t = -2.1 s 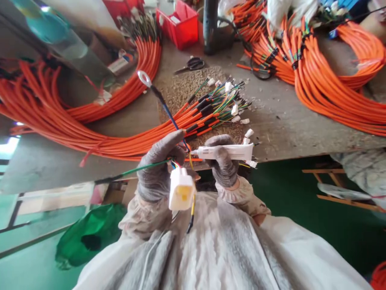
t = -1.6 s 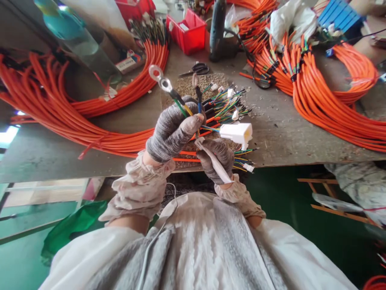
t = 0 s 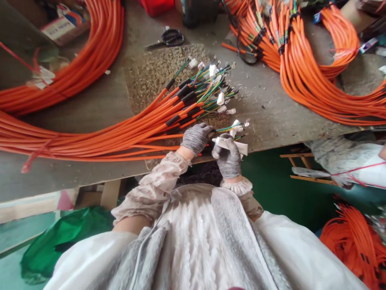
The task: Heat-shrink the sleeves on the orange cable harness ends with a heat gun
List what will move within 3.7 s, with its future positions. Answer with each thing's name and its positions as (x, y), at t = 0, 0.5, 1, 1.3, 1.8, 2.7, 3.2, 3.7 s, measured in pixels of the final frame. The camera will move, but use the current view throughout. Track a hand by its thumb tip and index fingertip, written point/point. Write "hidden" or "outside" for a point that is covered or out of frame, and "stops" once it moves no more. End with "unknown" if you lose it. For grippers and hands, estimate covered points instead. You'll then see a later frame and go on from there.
white glue tube: (232, 146) (234, 132) (250, 139) (219, 170) (249, 155) (208, 163) (224, 144) (231, 155)
orange cable harness: (202, 135) (194, 145) hidden hidden hidden hidden hidden hidden
orange cable harness: hidden (184, 106) (209, 122) (193, 127) (136, 137) (173, 125) (194, 161) (189, 151)
left hand: (211, 135)/(212, 133) (196, 107)/(195, 100) (231, 127)/(217, 125) (202, 116)/(201, 118) (170, 134)/(162, 105) (194, 129)/(200, 110) (228, 190)/(237, 183) (161, 156)/(155, 144)
right hand: (230, 134)/(223, 135) (233, 125)/(226, 126) (228, 127)/(223, 122) (207, 142)/(208, 138) (234, 143)/(204, 129) (185, 147)/(182, 140) (210, 152)/(212, 150) (230, 153)/(222, 155)

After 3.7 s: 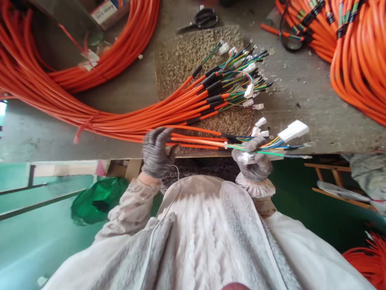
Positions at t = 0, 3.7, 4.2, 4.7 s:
white glue tube: (253, 155) hidden hidden (247, 143)
orange cable harness: hidden hidden (202, 143) (203, 131)

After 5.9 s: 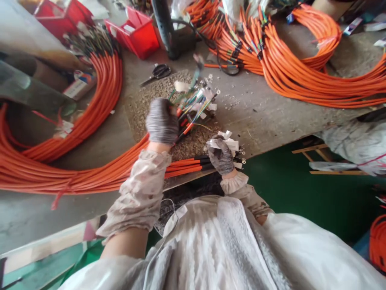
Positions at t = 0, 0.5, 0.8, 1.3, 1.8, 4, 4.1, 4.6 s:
white glue tube: (223, 145) (236, 142) (247, 129) (228, 140) (209, 155) (235, 160) (233, 160) (224, 152)
orange cable harness: (172, 115) (191, 131) (172, 106) (195, 134) (121, 176) (203, 151) (199, 162) hidden
left hand: (170, 108)/(170, 108) (203, 136)/(203, 132) (194, 91)/(190, 104) (204, 134)/(197, 133) (152, 198)/(148, 157) (207, 153)/(209, 148) (209, 160)/(209, 157) (191, 126)/(191, 121)
right hand: (216, 139)/(217, 139) (212, 138)/(211, 131) (227, 120)/(225, 107) (204, 133)/(206, 132) (197, 147)/(176, 145) (225, 155)/(221, 155) (219, 154)/(217, 152) (212, 147)/(212, 146)

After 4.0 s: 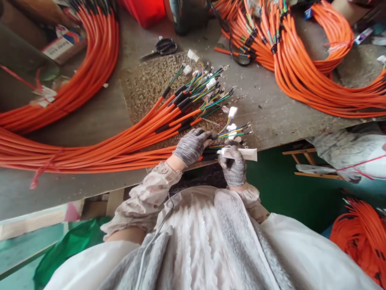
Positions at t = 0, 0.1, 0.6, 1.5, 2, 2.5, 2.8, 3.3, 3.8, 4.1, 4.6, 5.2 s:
white glue tube: (240, 153) (238, 154) (229, 144) (222, 162) (213, 154) (198, 171) (191, 170) (224, 143) (218, 166) (222, 155) (237, 147) (227, 155)
orange cable harness: (205, 142) (199, 152) hidden hidden hidden hidden hidden hidden hidden hidden hidden hidden
orange cable harness: hidden hidden (186, 112) (179, 143) (135, 183) (114, 182) (122, 139) (188, 163) (191, 155) (194, 149) (204, 138) (207, 139)
left hand: (209, 144)/(211, 139) (209, 151)/(209, 148) (195, 113)/(195, 109) (181, 141)/(183, 132) (152, 179)/(137, 163) (152, 165)/(142, 145) (150, 115)/(156, 117) (229, 202)/(234, 196) (197, 167)/(199, 153) (194, 150)/(193, 144) (207, 139)/(208, 135) (203, 140)/(205, 134)
right hand: (232, 147)/(226, 147) (226, 146)/(222, 144) (218, 137)/(216, 137) (192, 141)/(188, 143) (189, 149)/(178, 149) (158, 167)/(164, 156) (165, 154)/(158, 153) (203, 147)/(207, 143) (212, 161)/(209, 157) (224, 147)/(223, 145) (228, 143)/(224, 139) (209, 151)/(211, 136)

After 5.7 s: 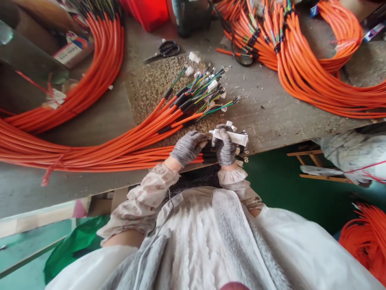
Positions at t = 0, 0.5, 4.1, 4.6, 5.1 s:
white glue tube: (230, 137) (229, 143) (221, 146) (227, 156) (242, 144)
orange cable harness: hidden (187, 114) (182, 155) (186, 143) (203, 131)
left hand: (204, 140)/(207, 136) (202, 112)/(196, 109) (222, 203)/(230, 199) (176, 141)/(176, 136) (201, 134)/(201, 129)
right hand: (223, 130)/(219, 130) (212, 136)/(210, 134) (201, 147)/(203, 142) (229, 148)/(226, 149) (235, 134)/(232, 139)

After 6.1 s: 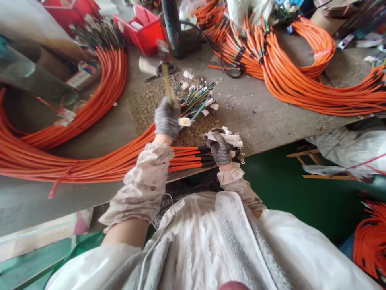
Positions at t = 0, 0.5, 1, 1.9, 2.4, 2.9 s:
white glue tube: (224, 139) (216, 146) (212, 150) (191, 160) (210, 143) (213, 161)
orange cable harness: hidden (180, 133) (151, 156) (148, 134) (182, 156) (179, 150)
right hand: (215, 132)/(214, 133) (196, 137)/(196, 134) (182, 137)/(180, 138) (169, 147)/(172, 143) (195, 146)/(194, 147) (193, 162)/(195, 156)

